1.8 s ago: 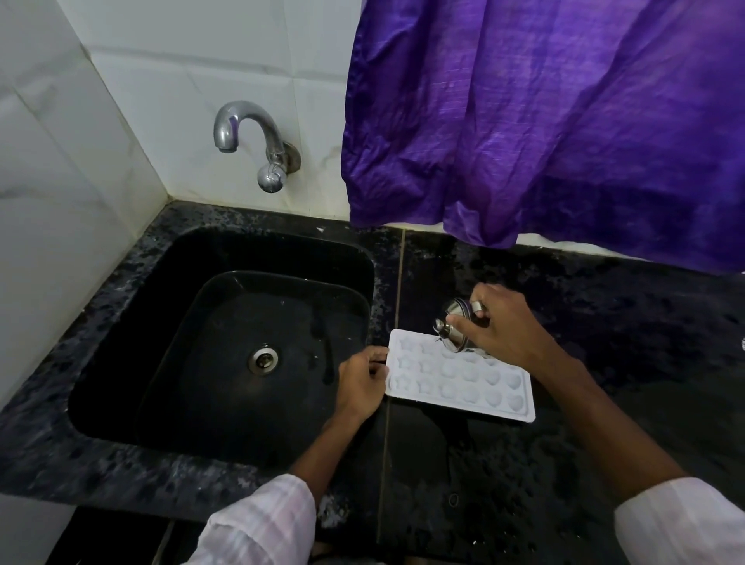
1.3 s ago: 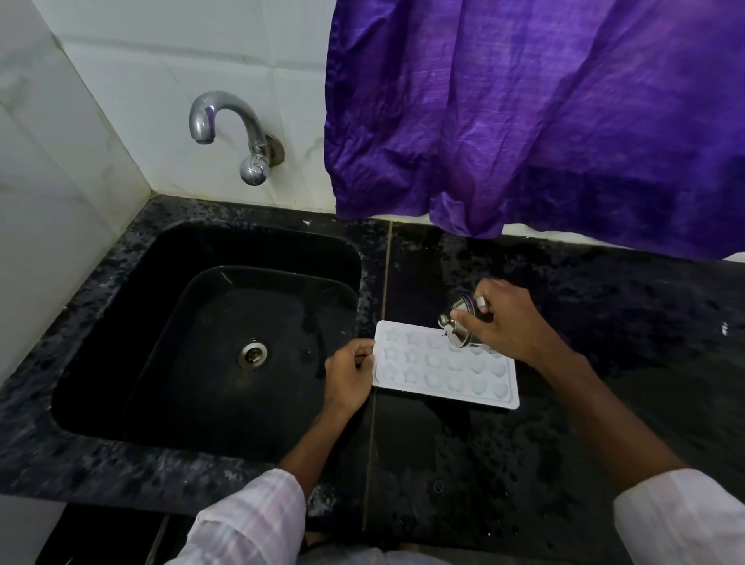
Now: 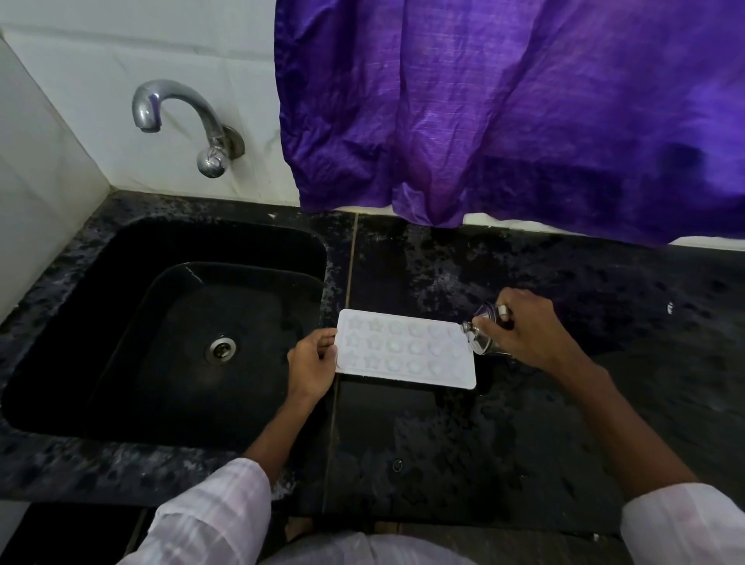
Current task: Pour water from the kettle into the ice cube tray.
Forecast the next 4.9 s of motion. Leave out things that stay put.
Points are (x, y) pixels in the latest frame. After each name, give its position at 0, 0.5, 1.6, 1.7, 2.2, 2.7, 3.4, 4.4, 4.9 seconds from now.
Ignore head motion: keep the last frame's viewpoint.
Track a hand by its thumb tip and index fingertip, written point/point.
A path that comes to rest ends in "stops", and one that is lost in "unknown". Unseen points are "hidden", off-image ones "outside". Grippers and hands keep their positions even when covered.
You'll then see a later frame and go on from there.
small steel kettle: (488, 330) (463, 336) (394, 318) (386, 317) (367, 322) (375, 341) (412, 352) (470, 357) (477, 352)
right hand: (477, 320)/(505, 320) (453, 325)/(480, 326) (381, 311)/(407, 309) (375, 310)/(401, 307) (355, 316)/(380, 311) (364, 335)/(388, 330) (400, 345)/(425, 342) (458, 347)/(487, 348) (466, 344)/(494, 343)

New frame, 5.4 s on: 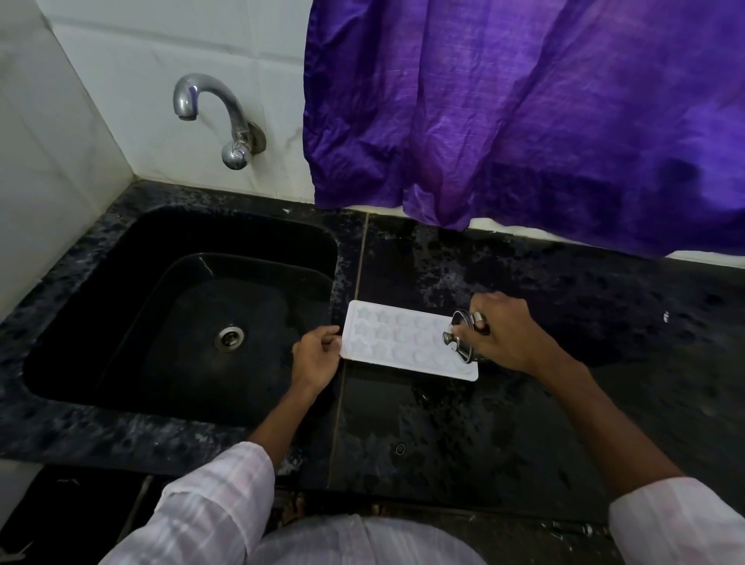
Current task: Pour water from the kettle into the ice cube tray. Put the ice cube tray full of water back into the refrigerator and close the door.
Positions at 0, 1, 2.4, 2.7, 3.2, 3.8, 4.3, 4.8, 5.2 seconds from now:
small steel kettle: (467, 337) (409, 326) (468, 328) (444, 318) (394, 258) (373, 257) stops
white ice cube tray: (410, 340) (409, 344) (410, 341) (412, 342) (412, 343) (404, 340) (410, 339) (418, 343) (440, 362)
left hand: (335, 338)/(333, 327) (336, 342)/(338, 328) (336, 328)/(336, 318) (338, 330)/(338, 320) (334, 328)/(337, 318) (338, 324)/(343, 315) (346, 326)/(350, 315) (354, 332)/(357, 319) (374, 340)/(377, 326)
right hand: (455, 329)/(482, 327) (397, 317)/(422, 316) (455, 317)/(479, 314) (437, 294)/(462, 302) (407, 236)/(420, 252) (387, 249)/(402, 256) (474, 313)/(478, 320) (480, 350)/(476, 348) (509, 379)/(504, 372)

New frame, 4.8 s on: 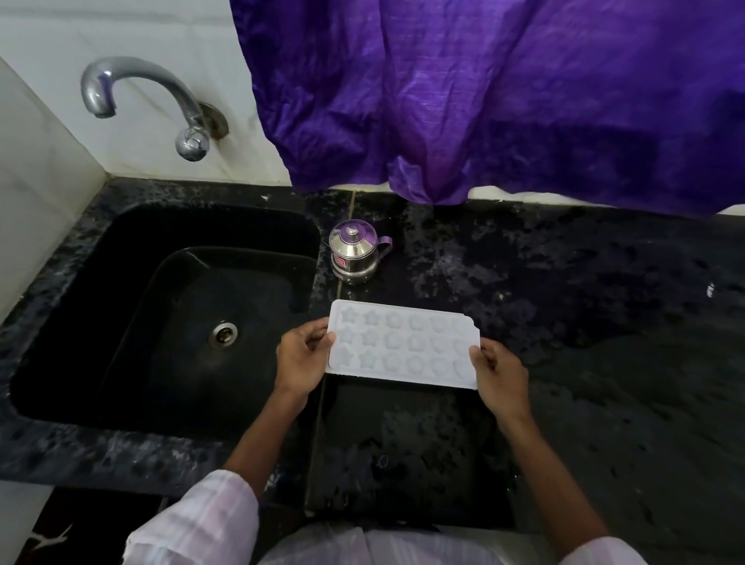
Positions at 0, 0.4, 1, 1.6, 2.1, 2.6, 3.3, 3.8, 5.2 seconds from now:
white ice cube tray: (403, 344) (424, 366) (457, 489) outside outside hidden hidden hidden hidden
left hand: (331, 336)/(335, 321) (350, 346)/(355, 329) (403, 416)/(416, 400) outside outside unknown
right hand: (474, 349)/(470, 344) (505, 384)/(500, 375) outside outside unknown

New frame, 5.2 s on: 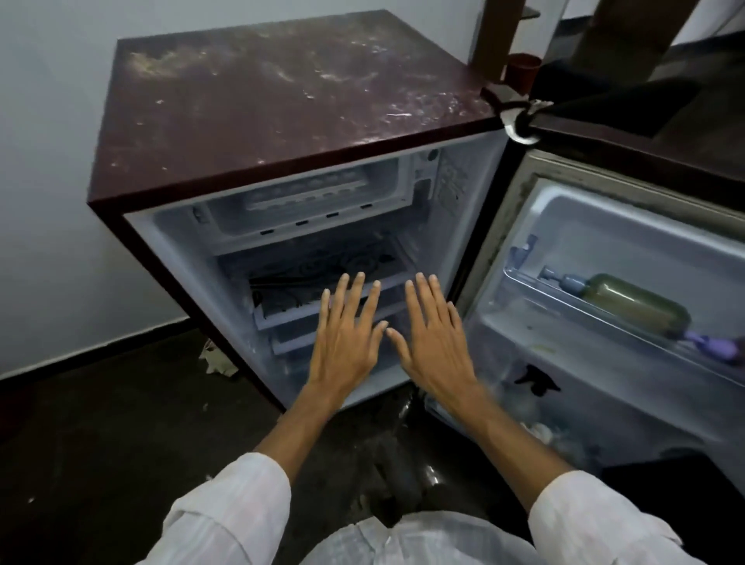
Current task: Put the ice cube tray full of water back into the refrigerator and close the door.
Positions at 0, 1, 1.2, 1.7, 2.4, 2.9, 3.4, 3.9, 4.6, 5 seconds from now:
maroon refrigerator door: (611, 320) (611, 320) (611, 320) (606, 324) (591, 324) (598, 341) (595, 384) (521, 392) (436, 343) (407, 302)
left hand: (382, 322)/(371, 286) outside outside outside outside outside outside outside outside (365, 541)/(341, 512)
right hand: (391, 327)/(415, 283) outside outside outside outside outside outside outside outside (362, 557)/(355, 528)

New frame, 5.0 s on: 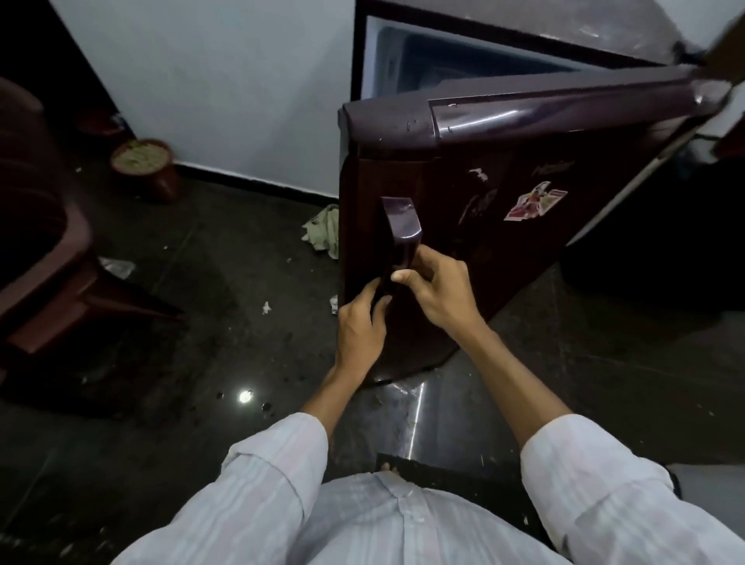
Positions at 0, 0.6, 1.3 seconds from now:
maroon refrigerator door: (495, 215) (483, 177) (484, 177)
left hand: (386, 297)/(381, 276) (353, 206)/(355, 192) (355, 185)/(359, 171)
right hand: (391, 271)/(394, 261) (359, 176)/(363, 165) (359, 155)/(365, 149)

